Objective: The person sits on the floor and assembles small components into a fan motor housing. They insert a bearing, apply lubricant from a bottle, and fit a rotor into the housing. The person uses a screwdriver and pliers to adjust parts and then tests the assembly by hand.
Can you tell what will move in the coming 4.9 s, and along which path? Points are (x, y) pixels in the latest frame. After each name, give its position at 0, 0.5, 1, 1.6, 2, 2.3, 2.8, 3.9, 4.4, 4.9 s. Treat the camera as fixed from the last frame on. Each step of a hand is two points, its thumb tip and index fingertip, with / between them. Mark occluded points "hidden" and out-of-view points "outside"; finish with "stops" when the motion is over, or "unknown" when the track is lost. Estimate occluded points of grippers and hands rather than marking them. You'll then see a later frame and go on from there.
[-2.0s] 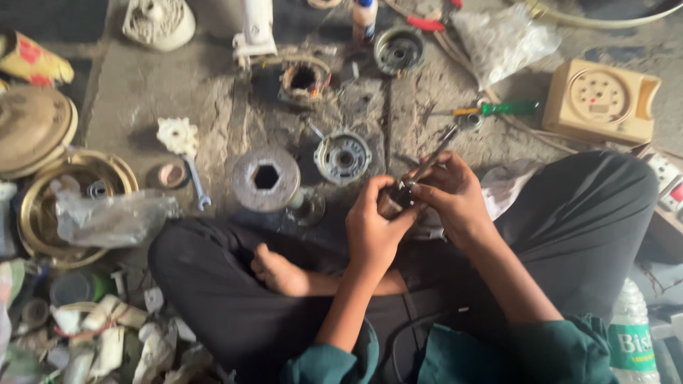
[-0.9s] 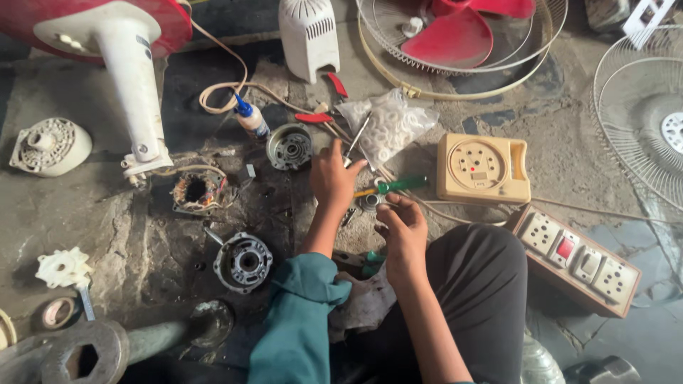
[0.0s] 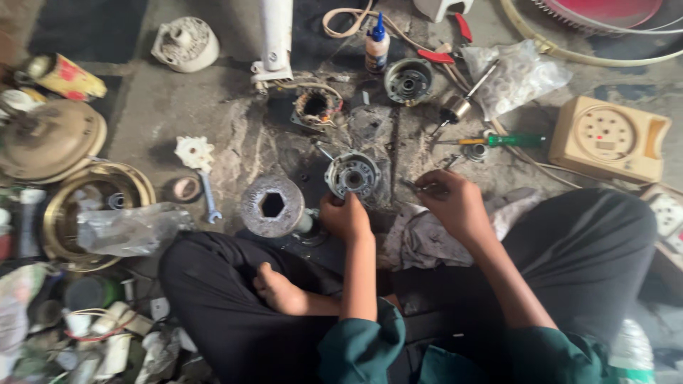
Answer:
round motor end housing with protruding pin: (353, 177) (379, 173) (374, 172) (378, 179) (381, 176) (384, 176) (384, 176) (382, 176) (382, 175) (392, 174)
left hand: (351, 190)/(339, 192) (378, 189)/(359, 181) (383, 192)/(368, 171) (389, 192)/(371, 177) (396, 192)/(377, 172) (387, 191)/(372, 176) (381, 177)/(365, 184) (375, 173)/(356, 186) (367, 169)/(361, 178) (374, 169)/(374, 182)
right hand: (421, 196)/(420, 184) (393, 183)/(388, 169) (385, 183)/(381, 171) (392, 174)/(389, 172) (393, 171)/(388, 160) (397, 184)/(406, 151) (395, 179)/(408, 155) (490, 183)/(500, 172) (473, 164)/(480, 150) (496, 135)/(496, 130)

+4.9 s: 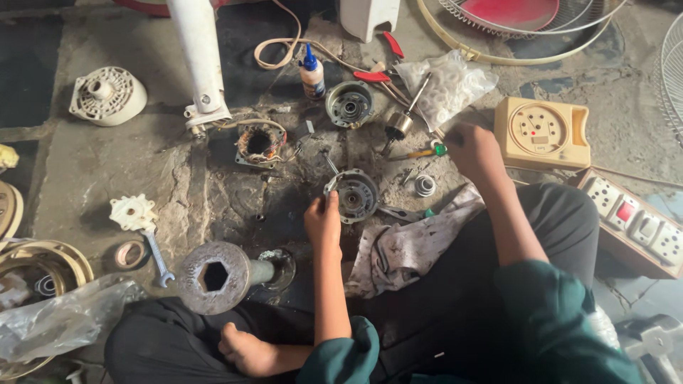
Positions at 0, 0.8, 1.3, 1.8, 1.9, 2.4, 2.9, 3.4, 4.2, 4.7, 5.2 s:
stained white cloth rag: (411, 245) (411, 245) (411, 245) (411, 245) (411, 245) (411, 245) (411, 245) (411, 245) (411, 245) (411, 245) (407, 269)
worn brownish felt ring: (438, 143) (408, 168) (386, 186) (383, 187) (383, 191) (380, 195) (374, 192) (377, 192) (340, 192) (331, 193) (322, 191)
left hand: (334, 192)/(336, 204) (331, 185)/(332, 187) (380, 193)/(382, 186) (376, 190)/(377, 188) (376, 188)/(377, 187) (378, 190)/(378, 195) (366, 185)/(368, 188) (375, 193)/(375, 189) (331, 183)/(338, 180) (320, 188)/(322, 181) (314, 187)/(313, 180)
right hand: (444, 141)/(443, 136) (415, 151)/(414, 139) (392, 190)/(396, 171) (398, 181)/(414, 167) (398, 180)/(411, 168) (382, 200)/(390, 178) (381, 198)/(389, 180) (379, 195)/(393, 170) (380, 208)/(394, 195) (387, 255)/(374, 228) (419, 285)/(405, 281)

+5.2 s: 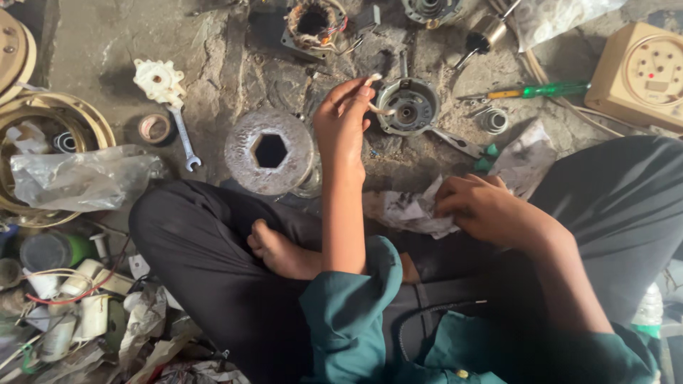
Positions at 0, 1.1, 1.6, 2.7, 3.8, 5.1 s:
stained white cloth rag: (448, 203) (642, 101) (625, 105) stops
worn brownish felt ring: (374, 98) (385, 87) (399, 103) hidden hidden hidden
left hand: (367, 90)/(365, 82) (377, 92)/(374, 82) (398, 108)/(393, 100) (403, 112)/(392, 105) (400, 117)/(383, 111) (398, 120)/(391, 115)
right hand: (454, 222)/(438, 216) (646, 162)/(673, 134) (422, 113)/(427, 102) (421, 112)/(417, 104) (418, 116)/(411, 106) (414, 125)/(414, 111)

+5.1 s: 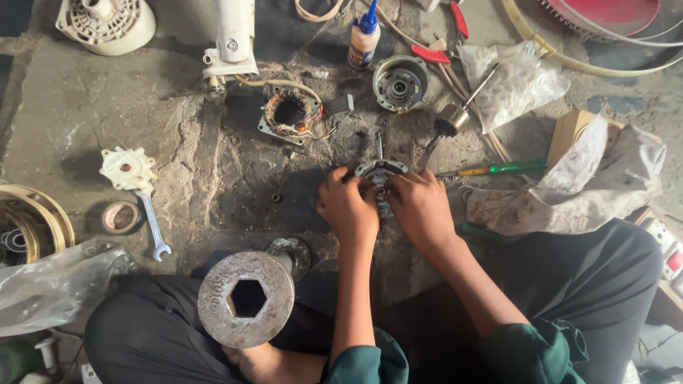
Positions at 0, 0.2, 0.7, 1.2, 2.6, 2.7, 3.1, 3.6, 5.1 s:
round motor end housing with protruding pin: (381, 188) (380, 186) (378, 185) (367, 181) hidden hidden hidden (390, 201) (390, 201)
clear plastic bag of white washers: (512, 82) (512, 82) (512, 82) (512, 82) (413, 172) (414, 185) (428, 202) (402, 270) (431, 351)
left hand: (375, 190)/(368, 186) (373, 191)/(367, 185) (370, 190)/(367, 181) (358, 189)/(357, 178) (383, 185)/(387, 169) (378, 191)/(384, 176) (387, 199)/(392, 169) (392, 282)/(358, 216) (446, 334)/(441, 314)
right hand: (391, 198)/(390, 185) (389, 197)/(388, 182) (388, 196)/(383, 180) (378, 189)/(379, 180) (478, 203)/(485, 177) (490, 198)/(499, 175) (539, 241)/(541, 220) (489, 278)/(481, 269) (450, 334)/(454, 313)

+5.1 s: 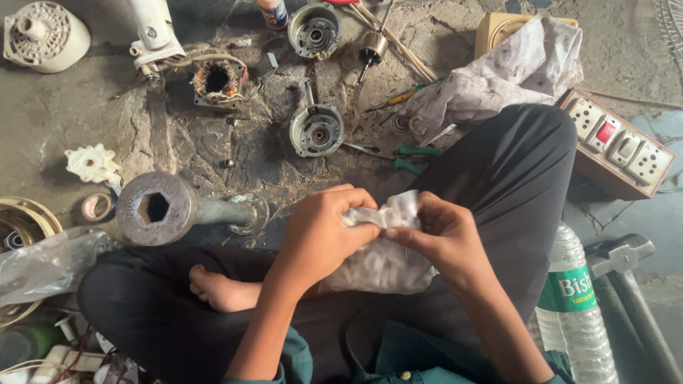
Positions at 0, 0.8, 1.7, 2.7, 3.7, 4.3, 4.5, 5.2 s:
clear plastic bag of white washers: (381, 254) (383, 265) (356, 253) (390, 270) (324, 193) (330, 202) (321, 191) (321, 191)
left hand: (380, 230)/(374, 215) (383, 241)/(367, 232) (370, 227)/(358, 216) (360, 215)/(364, 209) (330, 190)/(324, 179) (356, 157)/(347, 146) (357, 144)/(356, 138) (361, 152)/(358, 137)
right hand: (392, 235)/(395, 217) (396, 248)/(396, 224) (401, 240)/(393, 217) (442, 294)/(443, 274) (411, 124)/(413, 116) (405, 128)/(407, 118) (396, 141)/(392, 137) (379, 147)/(381, 135)

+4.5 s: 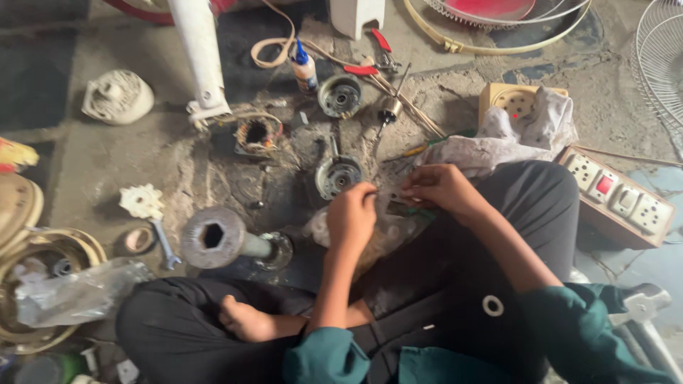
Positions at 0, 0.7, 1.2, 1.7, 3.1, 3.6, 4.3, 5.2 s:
white felt washer: (493, 306) (493, 306) (493, 306) (493, 306) (374, 227) (354, 220) (358, 220) (364, 229)
left hand: (374, 192)/(374, 187) (378, 199)/(375, 186) (374, 192)/(376, 188) (378, 187)/(380, 181) (365, 216)/(382, 212) (348, 207)/(372, 217) (348, 210)/(395, 206) (390, 234)/(404, 260)
right hand: (410, 191)/(406, 186) (394, 195)/(397, 185) (387, 205)/(384, 179) (387, 221)/(374, 169) (385, 257)/(381, 224) (378, 268)/(360, 225) (371, 266)/(359, 218) (379, 272)/(375, 253)

